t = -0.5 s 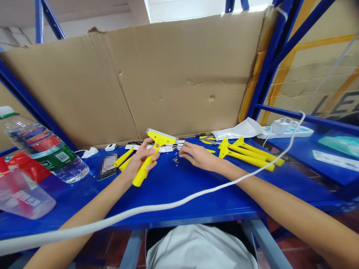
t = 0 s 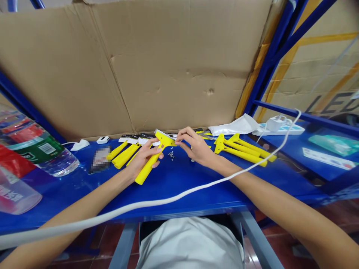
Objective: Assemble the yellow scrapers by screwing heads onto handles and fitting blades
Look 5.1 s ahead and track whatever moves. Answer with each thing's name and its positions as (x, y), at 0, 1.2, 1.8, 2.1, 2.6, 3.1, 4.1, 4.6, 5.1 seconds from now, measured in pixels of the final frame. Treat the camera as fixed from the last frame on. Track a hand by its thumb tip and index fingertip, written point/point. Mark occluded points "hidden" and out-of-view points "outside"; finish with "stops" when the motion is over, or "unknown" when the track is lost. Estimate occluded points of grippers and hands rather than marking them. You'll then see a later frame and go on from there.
yellow scraper with blade: (155, 155) (156, 159) (157, 160) (155, 157) (151, 154) (152, 154) (160, 166) (161, 166) (150, 152)
left hand: (163, 150)/(159, 140) (165, 152)/(162, 143) (166, 154)/(163, 144) (162, 150)/(160, 140) (157, 148)/(153, 136) (159, 148)/(155, 137) (171, 160)/(171, 151) (171, 160)/(171, 152) (156, 145)/(153, 136)
right hand: (177, 142)/(176, 144) (175, 146)/(175, 148) (172, 149)/(175, 145) (176, 139)/(177, 143) (177, 157)/(174, 159) (176, 157)/(174, 158) (175, 150)/(174, 152) (173, 147)/(175, 145) (198, 150)/(186, 154)

